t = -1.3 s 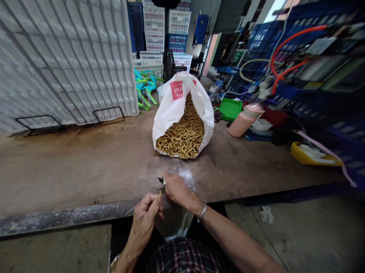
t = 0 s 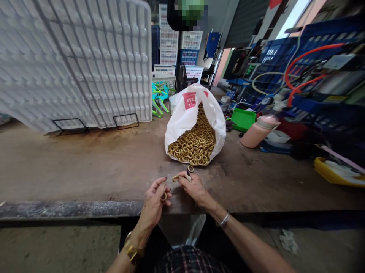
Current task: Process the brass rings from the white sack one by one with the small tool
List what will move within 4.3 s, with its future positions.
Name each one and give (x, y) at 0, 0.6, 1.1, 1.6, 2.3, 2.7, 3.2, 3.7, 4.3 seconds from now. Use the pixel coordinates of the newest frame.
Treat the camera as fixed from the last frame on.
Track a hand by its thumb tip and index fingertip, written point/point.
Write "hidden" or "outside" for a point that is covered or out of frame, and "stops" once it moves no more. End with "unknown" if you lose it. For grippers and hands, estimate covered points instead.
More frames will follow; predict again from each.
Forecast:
small knife with white handle: (189, 175) (180, 181) (179, 186) (181, 182) (173, 192) (190, 170) (190, 173) (180, 182) (178, 181)
brass ring: (164, 197) hidden hidden hidden hidden (166, 207) (163, 208) hidden hidden
brass ring: (176, 178) (172, 188) (171, 190) (171, 189) (170, 189) (170, 196) (164, 204) hidden hidden
brass ring: (190, 168) (190, 168) (190, 168) (190, 168) (190, 168) (185, 173) (178, 180) (169, 188) (170, 188)
left hand: (166, 183)/(165, 179) (172, 191)/(172, 190) (171, 189)/(171, 195) (169, 190)/(169, 195) (169, 191)/(169, 198) (169, 190)/(170, 196) (168, 190)/(166, 193) (166, 187)/(167, 190) (169, 189)/(170, 195)
right hand: (179, 177)/(176, 180) (172, 181)/(175, 192) (172, 184)/(173, 193) (174, 182)/(171, 187) (176, 195)/(171, 191) (190, 172)/(191, 168) (193, 174)/(190, 172) (171, 186)/(172, 189) (171, 184)/(171, 191)

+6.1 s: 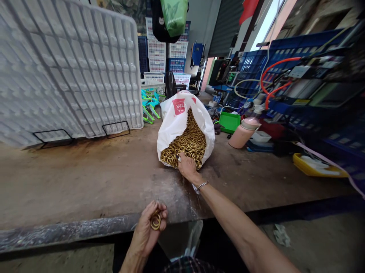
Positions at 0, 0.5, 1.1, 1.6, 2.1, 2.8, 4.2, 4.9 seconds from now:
small knife with white handle: (179, 159) (179, 185) (171, 190) (171, 189) (166, 199) (164, 200) (189, 176) (175, 191)
brass ring: (155, 223) hidden hidden hidden hidden hidden (158, 216) hidden
brass ring: hidden (170, 184) (162, 197) (161, 196) (160, 198) (161, 199) (160, 206) hidden
brass ring: hidden (187, 176) (187, 176) (187, 176) (187, 176) (187, 176) hidden (165, 199)
left hand: (158, 203)/(159, 207) (161, 196)/(158, 190) (162, 197)/(162, 203) (159, 198)/(161, 204) (158, 198)/(157, 205) (159, 198)/(159, 206) (162, 198)/(162, 201) (162, 197)/(162, 200)
right hand: (181, 160)/(180, 157) (172, 184)/(172, 189) (163, 193)/(166, 199) (163, 192)/(164, 198) (165, 201)/(162, 202) (168, 203)/(163, 200) (194, 179)/(190, 175) (167, 194)/(169, 199)

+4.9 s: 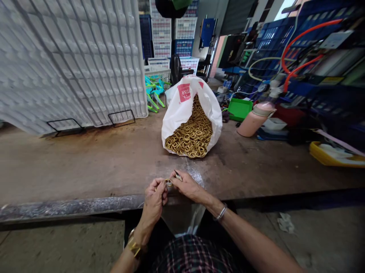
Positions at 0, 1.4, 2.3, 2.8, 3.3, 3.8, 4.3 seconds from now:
small knife with white handle: (179, 176) (172, 183) (181, 148) (183, 168) (179, 173) (177, 173) (176, 170)
brass ring: (168, 182) (169, 182) (163, 189) hidden hidden hidden hidden
brass ring: hidden hidden hidden (176, 169) (169, 177) stops
right hand: (170, 178)/(172, 183) (175, 186)/(170, 185) (183, 150)/(181, 146) (178, 167)/(177, 170) (170, 174)/(171, 179) (169, 174)/(167, 173) (169, 172)/(170, 179)

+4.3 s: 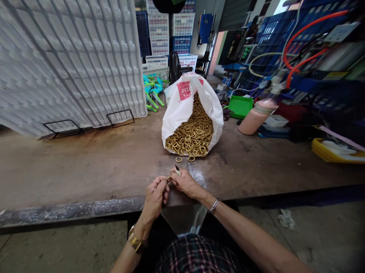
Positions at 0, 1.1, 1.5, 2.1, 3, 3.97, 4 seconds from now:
small knife with white handle: (178, 171) (171, 181) (171, 171) (176, 174) (175, 179) (170, 184) (170, 184)
right hand: (170, 172)/(172, 180) (173, 183)/(169, 181) (177, 175)/(173, 173) (170, 176)/(169, 182) (168, 178)/(170, 184) (173, 186)/(170, 184) (172, 186)/(169, 184)

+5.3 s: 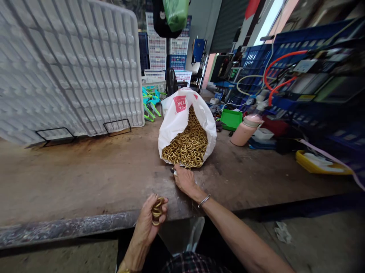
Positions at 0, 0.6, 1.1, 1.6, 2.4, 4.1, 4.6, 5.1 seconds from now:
small knife with white handle: (173, 172) (177, 189) (174, 191) (177, 187) (178, 195) (185, 181) (187, 171) (180, 194)
brass ring: (156, 218) hidden hidden hidden (172, 208) hidden hidden hidden
brass ring: hidden (167, 192) (163, 202) (168, 194) (179, 186) hidden hidden hidden
brass ring: (187, 169) (187, 169) (187, 169) (187, 169) (187, 169) (187, 169) (181, 180) (173, 194)
left hand: (158, 194)/(159, 198) (163, 192)/(162, 188) (164, 200)/(164, 203) (169, 194)/(170, 200) (174, 191)/(173, 196) unknown
right hand: (177, 174)/(176, 169) (169, 190)/(171, 194) (166, 192)/(167, 201) (168, 191)/(169, 196) (180, 197)/(174, 196) (190, 185)/(183, 176) (190, 173)/(188, 170) (178, 195)/(174, 192)

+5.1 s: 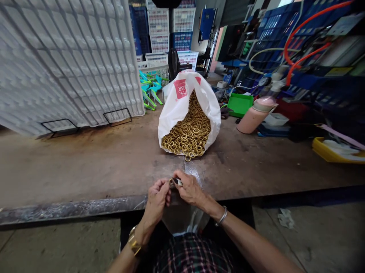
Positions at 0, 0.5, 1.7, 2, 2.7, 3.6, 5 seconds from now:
small knife with white handle: (179, 182) (179, 180) (173, 184) (181, 172) (182, 171) (186, 160) (176, 180)
brass ring: (172, 182) (171, 184) (169, 183) (166, 185) (158, 190) (158, 194) hidden
brass ring: (188, 159) (188, 159) (188, 159) (188, 159) (188, 159) hidden (167, 184)
left hand: (170, 180)/(170, 183) (170, 183)/(171, 188) (170, 187)/(171, 190) (166, 184)/(168, 189) (160, 180)/(159, 183) (161, 184)/(161, 183) (166, 182)/(165, 188)
right hand: (176, 183)/(172, 180) (171, 179)/(173, 185) (174, 186)/(171, 185) (184, 174)/(180, 170) (186, 172)/(183, 169) (189, 162)/(188, 160) (169, 180)/(170, 184)

